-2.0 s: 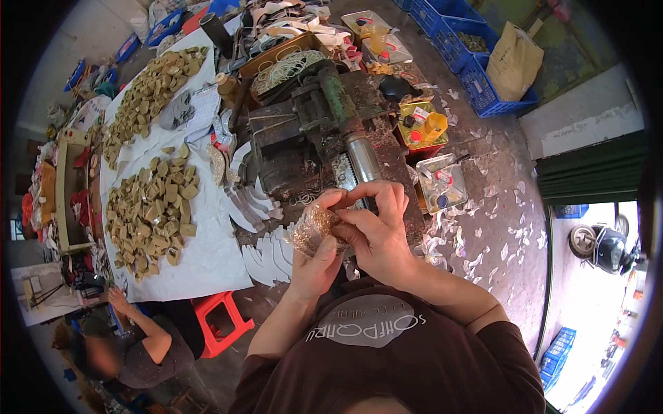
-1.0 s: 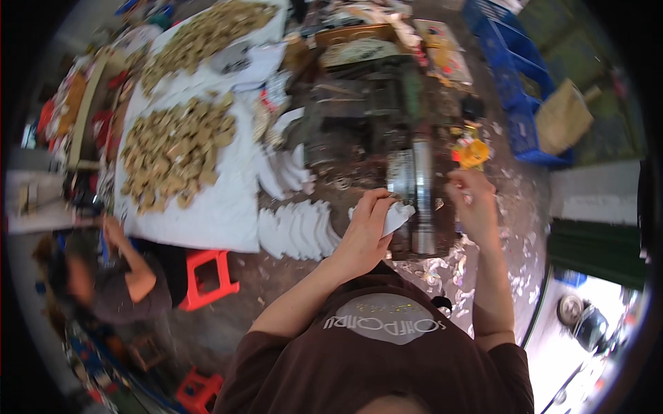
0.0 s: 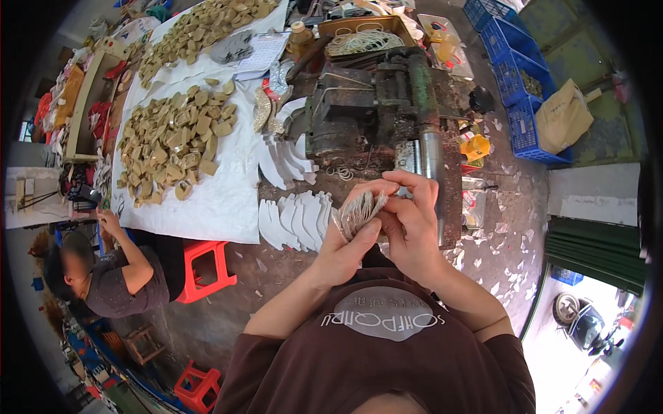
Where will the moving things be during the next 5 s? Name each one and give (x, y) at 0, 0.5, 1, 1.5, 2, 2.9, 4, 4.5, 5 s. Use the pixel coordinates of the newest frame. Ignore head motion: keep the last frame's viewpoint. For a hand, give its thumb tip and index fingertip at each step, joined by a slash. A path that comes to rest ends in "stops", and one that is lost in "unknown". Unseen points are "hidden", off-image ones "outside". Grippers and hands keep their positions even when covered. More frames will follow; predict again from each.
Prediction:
stack of curved gold-and-white pieces: (358, 212) (372, 202) (306, 205) (297, 214) (369, 194) (408, 213) (347, 205) (366, 194) (293, 209)
curved gold piece with white backing: hidden (462, 183) (347, 195) (267, 221) (267, 221) (267, 221) hidden hidden hidden
curved gold piece with white backing: hidden hidden hidden hidden hidden hidden (362, 196) (460, 183) (334, 196)
left hand: (375, 223)/(381, 187) (375, 214)/(377, 185) (309, 215)/(304, 190) (303, 228)/(304, 201) (373, 199)/(371, 179) (396, 224)/(408, 190) (369, 217)/(380, 187) (372, 209)/(375, 178) (302, 214)/(299, 192)
right hand: (380, 211)/(384, 201) (473, 184)/(474, 180) (461, 180)/(463, 167) (423, 197)/(425, 183) (439, 191)/(442, 192) (450, 187)/(449, 184) (384, 213)/(388, 196) (468, 186)/(469, 181) (460, 179)/(462, 171)

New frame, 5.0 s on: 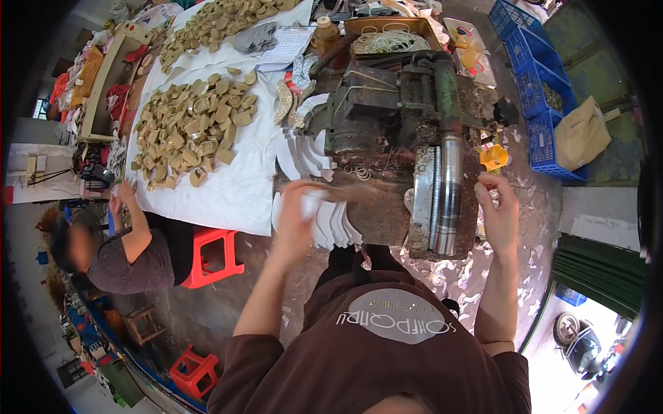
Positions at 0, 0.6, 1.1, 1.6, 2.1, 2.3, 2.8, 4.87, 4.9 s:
stack of curved gold-and-white pieces: (308, 205) (313, 203) (364, 179) (405, 212) (271, 235) (292, 213) (397, 201) (381, 197) (394, 205)
curved gold piece with white backing: (350, 195) (282, 214) (282, 214) (282, 214) hidden hidden hidden hidden hidden
curved gold piece with white backing: hidden hidden (477, 186) (425, 209) (279, 214) (282, 214) (299, 214) hidden hidden
left hand: (317, 211)/(315, 188) (328, 217)/(335, 192) (380, 191)/(377, 173) (391, 223)/(401, 194) (271, 245)/(280, 230) (291, 225)/(299, 206) (408, 209)/(412, 183) (384, 204)/(386, 177) (394, 213)/(400, 183)
right hand: (478, 188)/(480, 180) (427, 218)/(430, 202) (471, 195)/(478, 190) (470, 193)/(472, 185) (477, 186)/(481, 176) (461, 200)/(466, 188) (428, 211)/(434, 206) (492, 195)/(494, 192) (488, 197)/(490, 194)

